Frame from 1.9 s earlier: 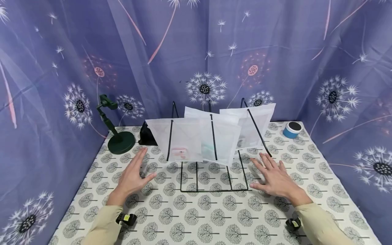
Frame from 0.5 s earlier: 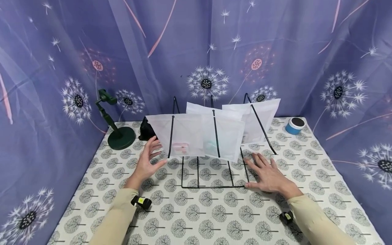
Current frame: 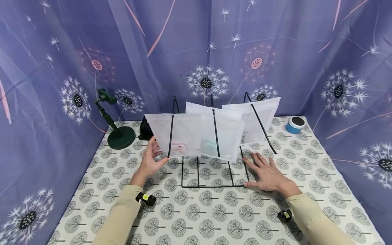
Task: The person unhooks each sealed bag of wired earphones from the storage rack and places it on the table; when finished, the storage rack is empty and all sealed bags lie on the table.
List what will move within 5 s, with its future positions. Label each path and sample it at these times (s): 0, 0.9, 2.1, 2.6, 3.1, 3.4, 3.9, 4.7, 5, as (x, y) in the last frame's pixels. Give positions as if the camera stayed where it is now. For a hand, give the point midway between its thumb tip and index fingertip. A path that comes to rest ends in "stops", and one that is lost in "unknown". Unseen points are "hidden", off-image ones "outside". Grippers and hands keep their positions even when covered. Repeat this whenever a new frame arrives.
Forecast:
white sealed bag with pink earphones: (177, 134) (177, 134) (177, 137) (176, 141) (176, 143) (176, 146) (176, 149) (175, 155) (175, 158)
left hand: (166, 147) (172, 148) (174, 152) (173, 155) (173, 158) (172, 161) (172, 164) (172, 169) (173, 171)

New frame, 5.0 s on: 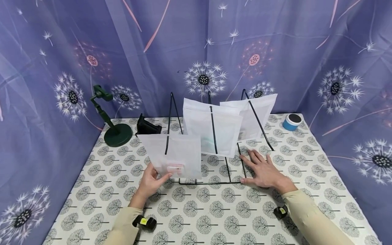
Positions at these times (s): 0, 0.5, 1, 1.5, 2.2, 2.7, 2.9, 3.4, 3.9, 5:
white sealed bag with pink earphones: (173, 155) (173, 159) (173, 163) (173, 167) (171, 170) (172, 175) (169, 175) (164, 180) (156, 176) (147, 160)
left hand: (171, 169) (171, 173) (170, 178) (171, 180) (168, 183) (168, 189) (166, 190) (162, 190) (152, 187) (142, 175)

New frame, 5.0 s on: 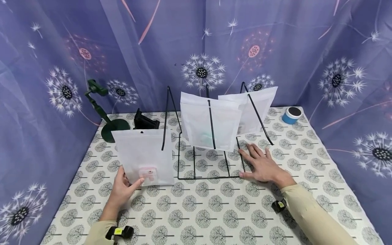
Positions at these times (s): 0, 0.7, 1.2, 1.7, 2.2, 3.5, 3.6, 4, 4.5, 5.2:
white sealed bag with pink earphones: (145, 157) (153, 157) (154, 159) (153, 159) (155, 162) (156, 164) stops
left hand: (140, 171) (141, 169) (140, 169) (139, 169) (140, 168) (143, 173) (143, 174) (143, 174) (143, 172) (150, 161)

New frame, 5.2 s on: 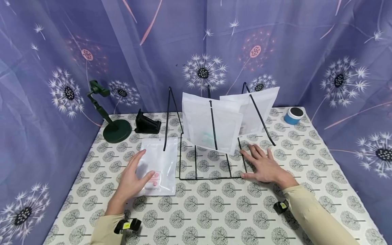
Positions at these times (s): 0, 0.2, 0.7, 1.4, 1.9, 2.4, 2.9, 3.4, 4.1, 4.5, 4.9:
left hand: (151, 161) (156, 160) (169, 155) (181, 147) (188, 142) (191, 139) (197, 140) (199, 138) (201, 139) (200, 140) (201, 143)

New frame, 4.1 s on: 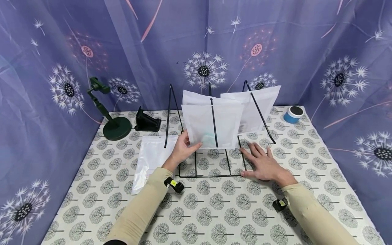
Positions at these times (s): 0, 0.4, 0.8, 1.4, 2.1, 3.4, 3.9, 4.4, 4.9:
white sealed bag with mint green earphones: (212, 127) (212, 127) (213, 130) (213, 135) (214, 141) (215, 151) (216, 154) (216, 158) (216, 159)
left hand: (201, 137) (201, 138) (201, 141) (202, 145) (201, 149) (202, 158) (203, 161) (202, 164) (203, 166)

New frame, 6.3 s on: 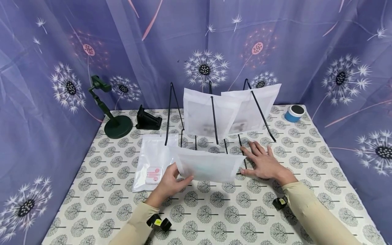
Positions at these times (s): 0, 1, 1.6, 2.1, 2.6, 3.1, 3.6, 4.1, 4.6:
white sealed bag with mint green earphones: (207, 166) (167, 168) (140, 167) (115, 169) (105, 167) (99, 164) (103, 166) (105, 165) (108, 168)
left hand: (195, 171) (162, 175) (138, 175) (117, 177) (101, 179) (88, 177) (85, 175) (86, 173) (91, 173)

